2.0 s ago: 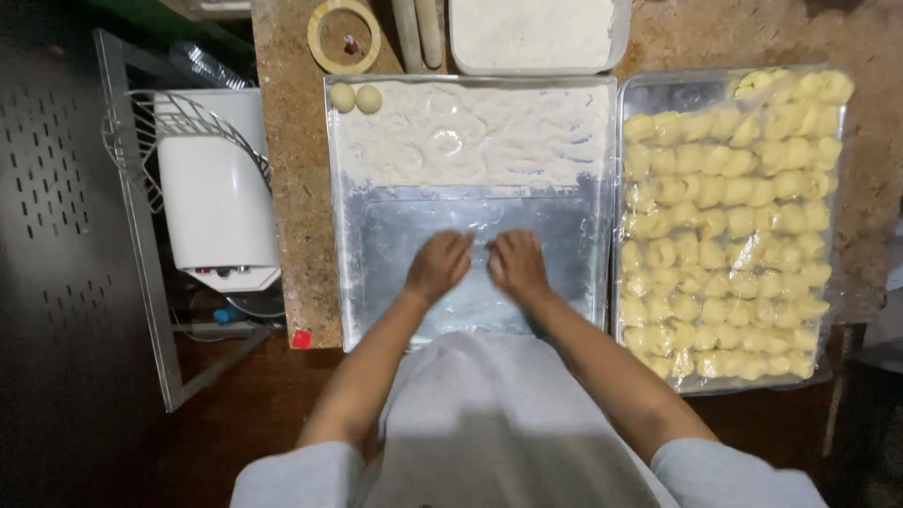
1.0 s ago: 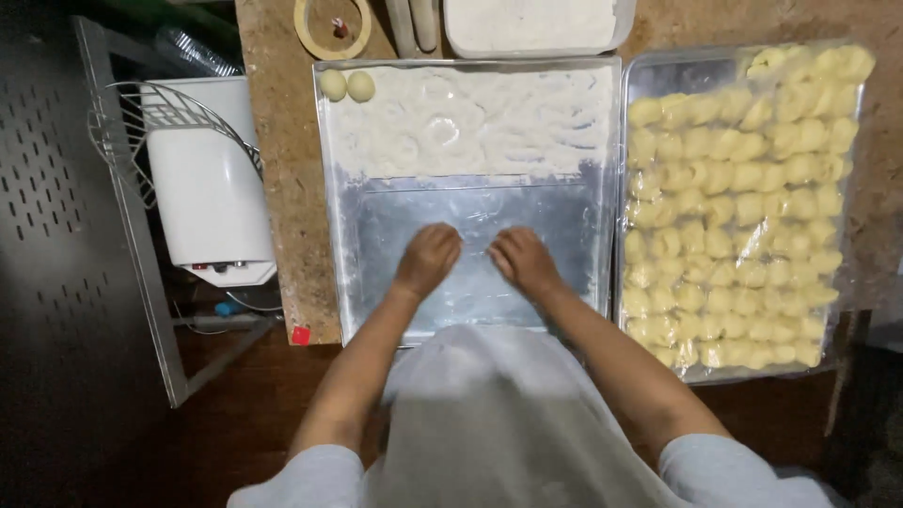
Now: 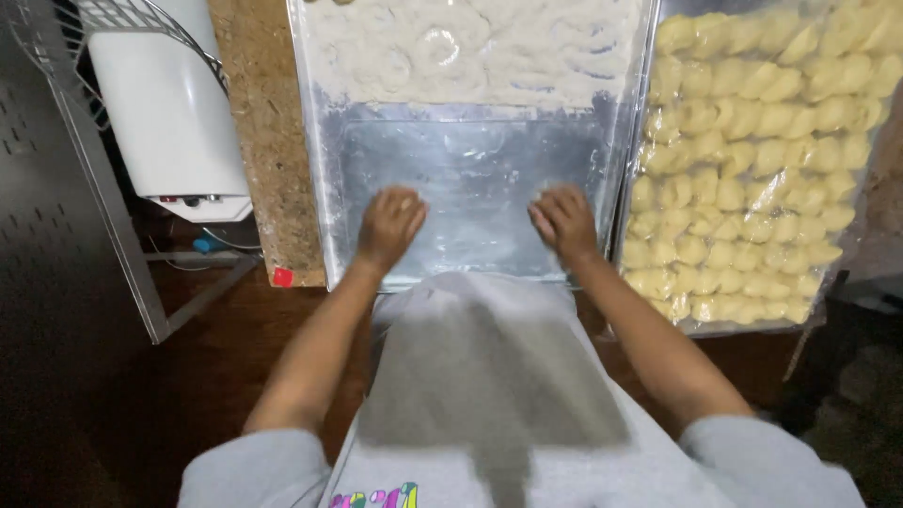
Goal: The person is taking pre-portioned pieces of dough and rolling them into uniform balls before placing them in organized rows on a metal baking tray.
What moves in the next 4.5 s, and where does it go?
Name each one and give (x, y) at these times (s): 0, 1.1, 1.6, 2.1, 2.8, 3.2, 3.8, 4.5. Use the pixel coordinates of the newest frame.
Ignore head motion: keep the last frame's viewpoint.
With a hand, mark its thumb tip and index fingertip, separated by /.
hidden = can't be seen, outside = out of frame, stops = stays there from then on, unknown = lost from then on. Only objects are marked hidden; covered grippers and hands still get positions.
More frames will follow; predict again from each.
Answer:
pale yellow dough ball: (399, 214) (429, 189) (419, 193) (399, 187) (435, 191) (426, 190) (485, 254) (494, 257)
pale yellow dough ball: (559, 214) (527, 206) (531, 198) (523, 173) stops
left hand: (437, 199)/(432, 197) (458, 184)/(455, 183) (455, 216)/(402, 171) (432, 179)/(426, 178) (405, 169)/(400, 154) (438, 195)/(428, 176) (468, 237)/(503, 221) (488, 248)/(503, 224)
right hand: (522, 202)/(527, 197) (501, 204)/(508, 195) (508, 188)/(513, 190) (531, 196)/(572, 162) unknown

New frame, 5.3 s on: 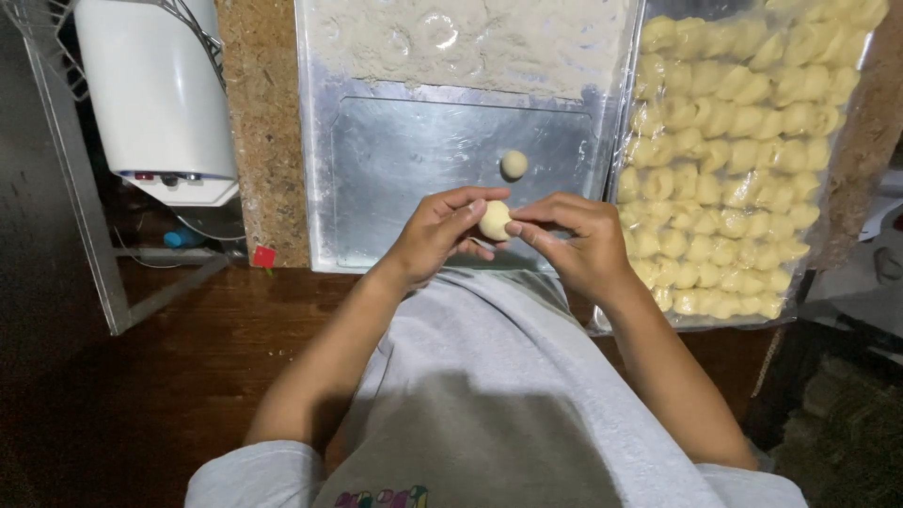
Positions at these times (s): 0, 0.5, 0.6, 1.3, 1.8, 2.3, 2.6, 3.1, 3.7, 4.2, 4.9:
pale yellow dough ball: (494, 220) (497, 209) (493, 202) (481, 143) (459, 79) outside outside stops
pale yellow dough ball: (514, 164) (514, 164) (514, 164) hidden hidden (519, 156) (514, 158) (492, 160) (484, 221) (492, 224) (490, 216)
left hand: (487, 203)/(507, 192) (489, 200)/(504, 188) (493, 205)/(499, 179) (479, 127)/(484, 129) (473, 82)/(457, 46) outside outside (506, 187)/(502, 134) (479, 221)/(488, 194) (484, 222)/(498, 197) (483, 210)/(501, 195)
right hand: (511, 223)/(511, 209) (517, 212)/(514, 203) (518, 205)/(516, 191) (507, 138)/(504, 126) (502, 60)/(510, 37) (517, 154)/(517, 114) (513, 160)/(511, 141) (511, 176)/(521, 118) (502, 246)/(504, 215) (507, 250)/(506, 220) (512, 229)/(508, 217)

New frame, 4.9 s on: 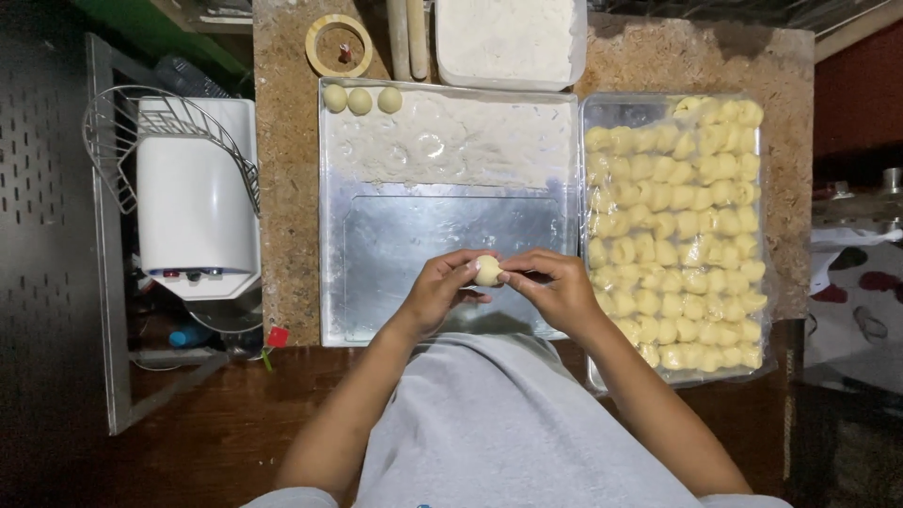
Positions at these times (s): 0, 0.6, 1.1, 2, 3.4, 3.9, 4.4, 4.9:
pale yellow dough ball: (485, 270) (483, 244) (450, 115) (412, 107) stops
pale yellow dough piece: (687, 109) (687, 109) (687, 109) (687, 109) (687, 109) (687, 108) (576, 123) (495, 237)
left hand: (479, 264)/(493, 253) (488, 241)/(486, 225) (466, 119)/(461, 95) (372, 106)/(374, 79) (466, 129)/(459, 88) (531, 170)/(524, 136) (597, 123)/(592, 101) (515, 234)/(509, 222)
right hand: (504, 276)/(500, 266) (508, 242)/(505, 232) (525, 199)/(534, 172) (543, 207)/(546, 183) (670, 94)/(670, 75) (690, 112)/(693, 97) (641, 103)/(637, 66) (716, 109)/(720, 112)

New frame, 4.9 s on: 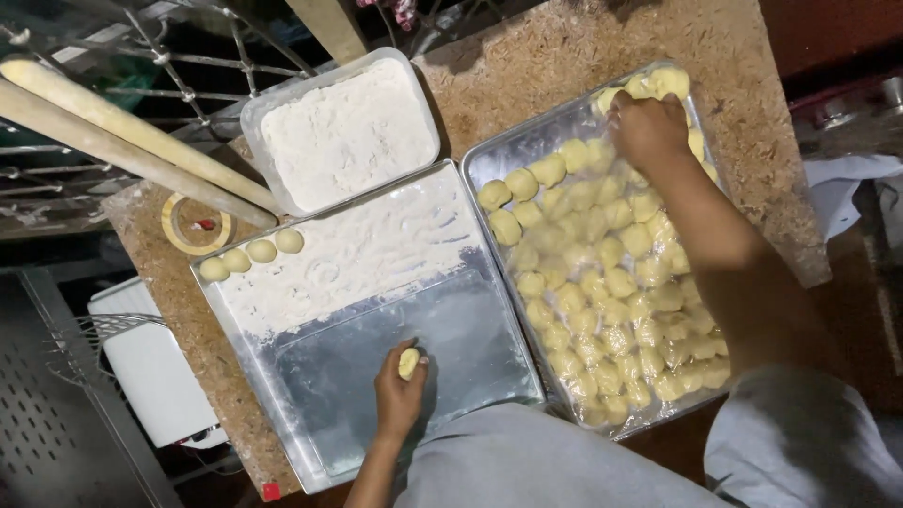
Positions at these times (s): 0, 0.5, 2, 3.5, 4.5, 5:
pale yellow dough piece: (409, 363) (387, 373) (322, 425) (347, 418) (314, 410) (350, 408)
pale yellow dough piece: (611, 102) (604, 106) (453, 368) (441, 373) (459, 353) (432, 372)
left hand: (423, 360)/(417, 343) (403, 372)/(388, 362) (356, 404)/(344, 380) (372, 393)/(365, 380) (342, 388)/(340, 378) (371, 393)/(372, 384)
right hand: (610, 117)/(619, 113) (598, 121)/(612, 102) (433, 384)/(429, 363) (422, 370)/(416, 361) (439, 355)/(433, 345) (415, 375)/(414, 369)

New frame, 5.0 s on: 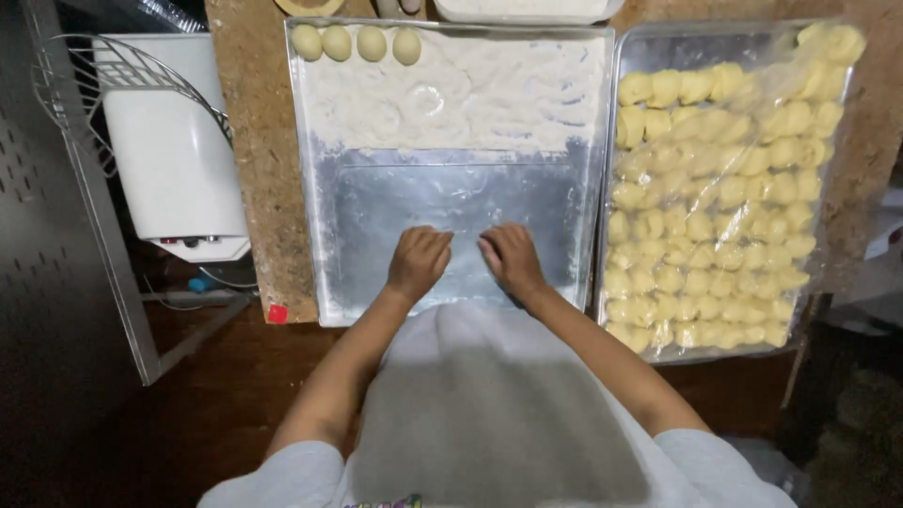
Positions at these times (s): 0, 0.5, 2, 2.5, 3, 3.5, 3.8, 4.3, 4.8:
pale yellow dough piece: (423, 251) (401, 214) (388, 246) (417, 246) stops
pale yellow dough piece: (506, 250) (530, 223) (531, 245) (518, 240) (513, 229) (515, 265) (510, 247) (499, 247) (528, 253)
left hand: (443, 246)/(449, 238) (429, 214)/(430, 209) (419, 236)/(414, 237) (437, 243)/(431, 237) (392, 242)/(379, 211) (397, 243)/(378, 213) stops
right hand: (487, 247)/(488, 242) (507, 226)/(509, 221) (504, 262)/(542, 229) (495, 248)/(516, 229) (492, 225)/(499, 226) (495, 251)/(495, 246) (510, 257)/(527, 230) (490, 251)/(491, 235) (540, 261)/(531, 233)

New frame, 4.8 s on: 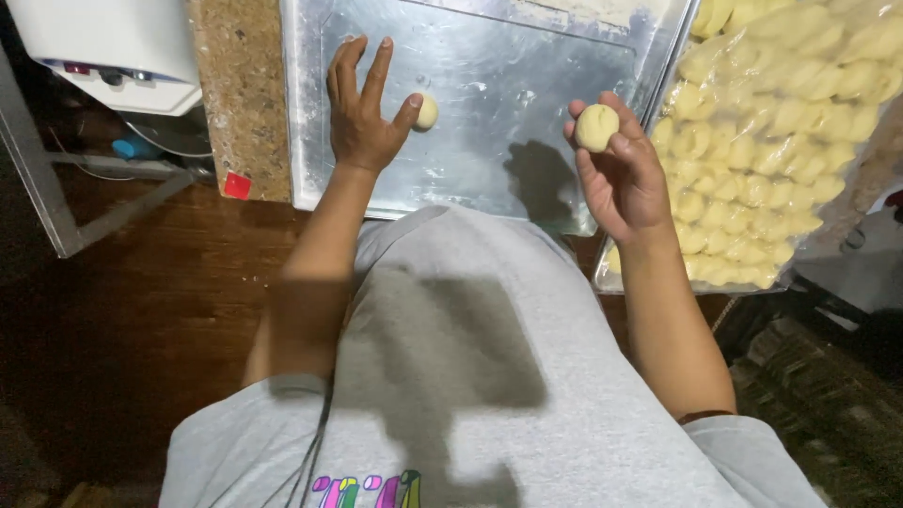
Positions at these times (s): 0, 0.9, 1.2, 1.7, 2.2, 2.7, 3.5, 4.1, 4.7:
pale yellow dough piece: (597, 127) (549, 191) (550, 202) (555, 193) (551, 169) (552, 89) outside stops
left hand: (416, 92)/(389, 44) (560, 222)/(565, 158) (554, 221)/(558, 177) (559, 182)/(571, 169) (561, 184)/(560, 141) (593, 99)/(605, 63) outside outside (475, 14)/outside
right hand: (611, 140)/(603, 102) (567, 201)/(570, 185) (567, 235)/(579, 194) (582, 223)/(589, 195) (587, 182)/(620, 129) (594, 89)/(606, 62) (602, 105)/(609, 80) (593, 118)/(604, 89) (582, 128)/(595, 96)

